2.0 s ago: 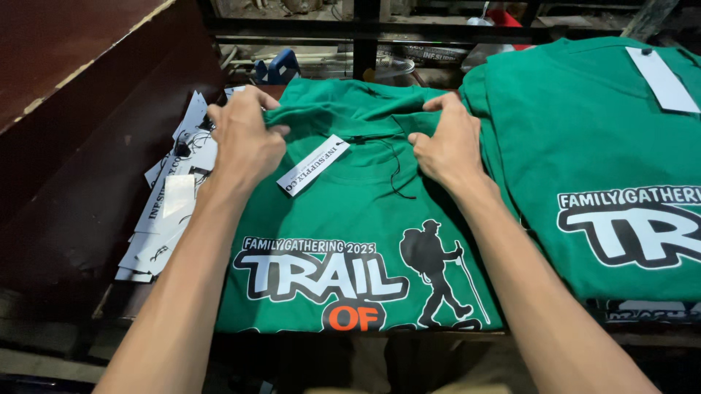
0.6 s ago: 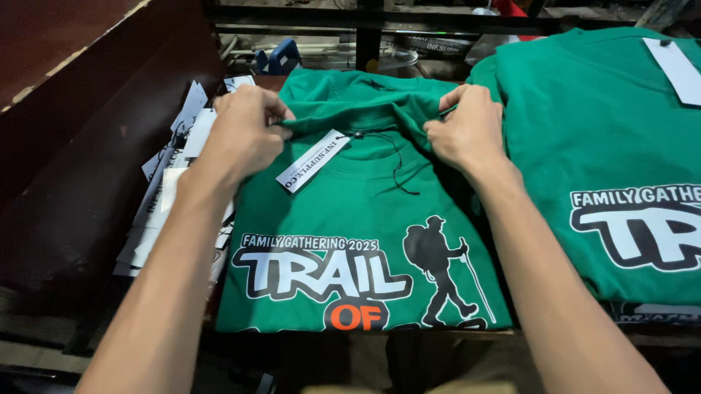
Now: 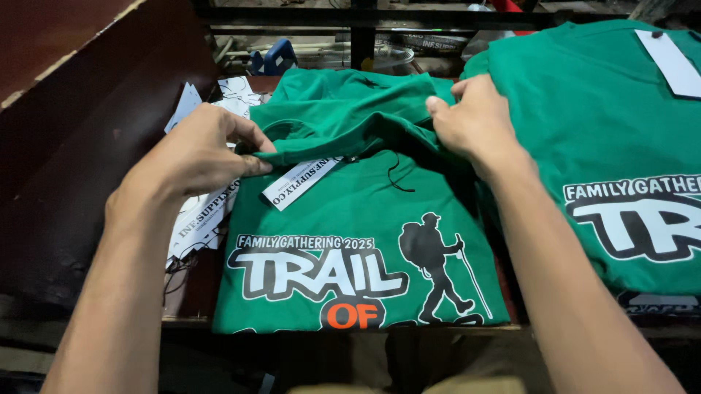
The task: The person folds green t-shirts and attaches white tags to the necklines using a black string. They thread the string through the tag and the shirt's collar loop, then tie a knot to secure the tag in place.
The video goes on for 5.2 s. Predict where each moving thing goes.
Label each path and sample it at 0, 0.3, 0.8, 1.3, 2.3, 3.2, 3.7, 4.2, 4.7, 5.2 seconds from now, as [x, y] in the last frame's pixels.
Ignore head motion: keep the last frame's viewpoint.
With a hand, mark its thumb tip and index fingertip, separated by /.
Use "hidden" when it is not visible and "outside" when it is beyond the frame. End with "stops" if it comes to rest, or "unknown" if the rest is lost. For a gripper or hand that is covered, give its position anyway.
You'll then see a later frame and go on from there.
folded green t-shirt with white tag: [359, 228] [361, 227] [359, 224] [357, 214] [356, 208] [359, 208] [356, 197] [350, 203] [352, 202] [435, 143]
left hand: [260, 169]/[269, 160] [295, 161]/[280, 122] [276, 138]/[275, 141] [280, 120]/[248, 129] [276, 135]/[259, 113] [269, 101]/[249, 99] [268, 94]/[268, 102] [266, 123]/[252, 148] [272, 128]/[272, 134] [318, 43]/[326, 67]
right hand: [433, 104]/[458, 98] [435, 105]/[450, 95] [393, 166]/[437, 123] [410, 104]/[446, 118] [437, 96]/[445, 83] [415, 107]/[453, 105] [431, 97]/[450, 106] [449, 133]/[441, 119] [450, 129]/[447, 114] [584, 30]/[550, 26]

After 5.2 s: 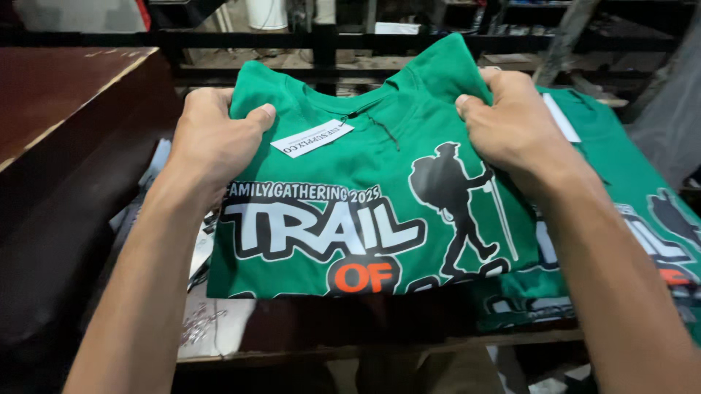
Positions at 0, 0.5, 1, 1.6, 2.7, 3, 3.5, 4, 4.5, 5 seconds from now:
folded green t-shirt with white tag: [367, 184] [539, 167] [582, 177] [557, 184] [566, 188] [573, 182] [578, 184] [581, 187] [579, 185] [589, 183]
left hand: [266, 111]/[273, 129] [440, 81]/[446, 95] [493, 104]/[488, 113] [467, 78]/[466, 96] [512, 105]/[444, 122] [543, 141]/[450, 135] [514, 175]/[470, 131] [553, 138]/[531, 131] [600, 128]/[557, 108] [600, 133]/[541, 109]
right hand: [462, 98]/[442, 95] [666, 86]/[651, 98] [693, 112]/[670, 111] [661, 96]/[646, 97] [667, 113]/[641, 143] [677, 133]/[680, 134] [691, 150]/[688, 155] [629, 126]/[634, 129] [618, 121]/[624, 137] [662, 161]/[665, 172]

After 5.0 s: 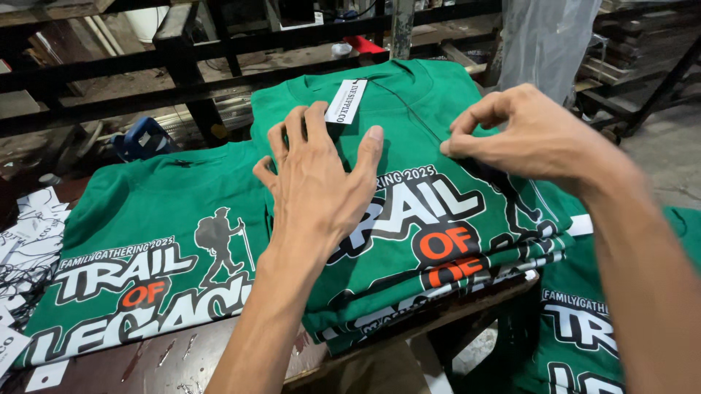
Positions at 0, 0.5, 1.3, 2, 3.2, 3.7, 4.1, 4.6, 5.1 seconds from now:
folded green t-shirt with white tag: [400, 177] [399, 183] [383, 181] stops
folded green printed t-shirt: [149, 254] [149, 254] [149, 254] [176, 243] [178, 249] [183, 248] [178, 250] [178, 273] [177, 268]
left hand: [374, 133]/[331, 113] [390, 128]/[354, 92] [319, 141]/[291, 125] [202, 242]/[170, 239] [91, 197]/[85, 186] [78, 195]/[66, 201] [80, 198]/[76, 191] [73, 212]/[38, 201] [93, 192]/[81, 169]
right hand: [442, 148]/[453, 156] [387, 102]/[396, 84] [429, 84]/[435, 69] [231, 140]/[231, 144] [210, 235]/[218, 217] [211, 235]/[219, 219] [149, 266]/[176, 232] [171, 302]/[186, 265] [184, 235]/[206, 208]

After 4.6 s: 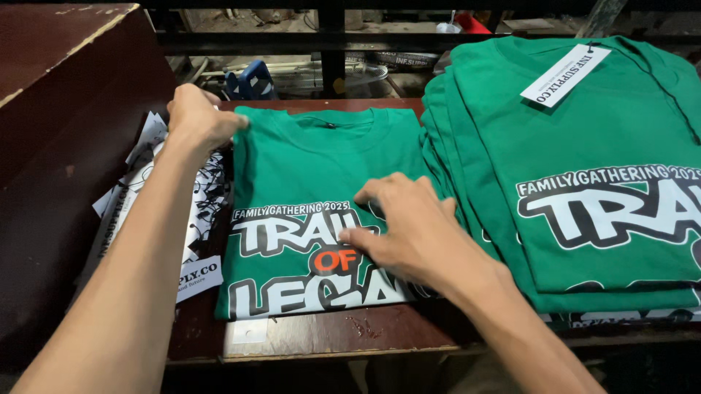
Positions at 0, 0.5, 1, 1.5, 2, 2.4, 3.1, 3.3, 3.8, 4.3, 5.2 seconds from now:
white paper tag with black string: [173, 164] [173, 164] [173, 164] [173, 164] [173, 164] [173, 164] [173, 164] [173, 164] [170, 159] [270, 174] [344, 150]
left hand: [245, 128]/[218, 111] [260, 114]/[255, 89] [300, 142]/[274, 122] [194, 185]/[201, 156] [184, 257]/[165, 231] [194, 244]/[176, 215] [194, 199]/[160, 192] [197, 189]/[155, 167] [167, 153]/[167, 146] [276, 190]/[272, 178] [289, 185]/[297, 177]
right hand: [351, 236]/[358, 204] [357, 174]/[374, 153] [340, 144]/[360, 124] [340, 138]/[355, 119] [344, 160]/[355, 147] [338, 163]/[342, 157] [287, 198]/[291, 196] [289, 199]/[292, 197] [289, 197]/[289, 198] [289, 140]/[284, 162] [331, 152]/[327, 138]

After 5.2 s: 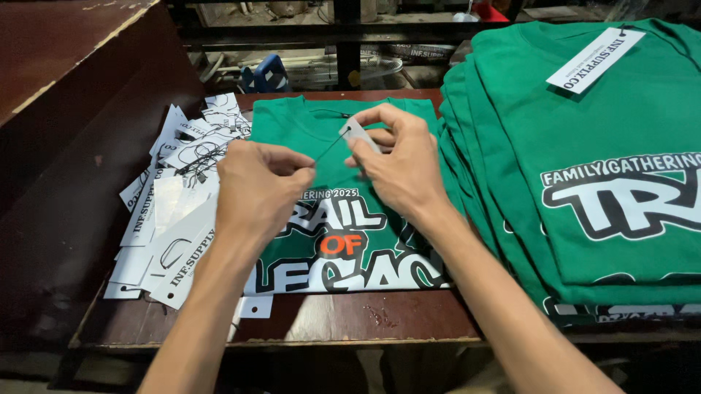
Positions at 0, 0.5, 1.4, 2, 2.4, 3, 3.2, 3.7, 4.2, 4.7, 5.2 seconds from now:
white paper tag with black string: [363, 141] [353, 162] [334, 202] [317, 197] [271, 191] [202, 182] [200, 178] [218, 178] [226, 176] stops
left hand: [307, 176]/[315, 168] [288, 137]/[300, 133] [345, 122]/[339, 97] [329, 163]/[317, 136] [302, 174]/[303, 147] [231, 172]/[240, 168] [221, 167]/[233, 162] [324, 119]/[335, 113] [327, 115]/[337, 110] [336, 109]/[339, 105] [333, 116]/[333, 115]
right hand: [350, 143]/[346, 128] [337, 159]/[336, 149] [313, 173]/[311, 167] [320, 140]/[316, 146] [344, 119]/[339, 128] [372, 118]/[370, 127] [364, 127]/[361, 140] [335, 111]/[331, 129] [347, 114]/[339, 116] [350, 108]/[348, 108] [349, 115]/[348, 111]

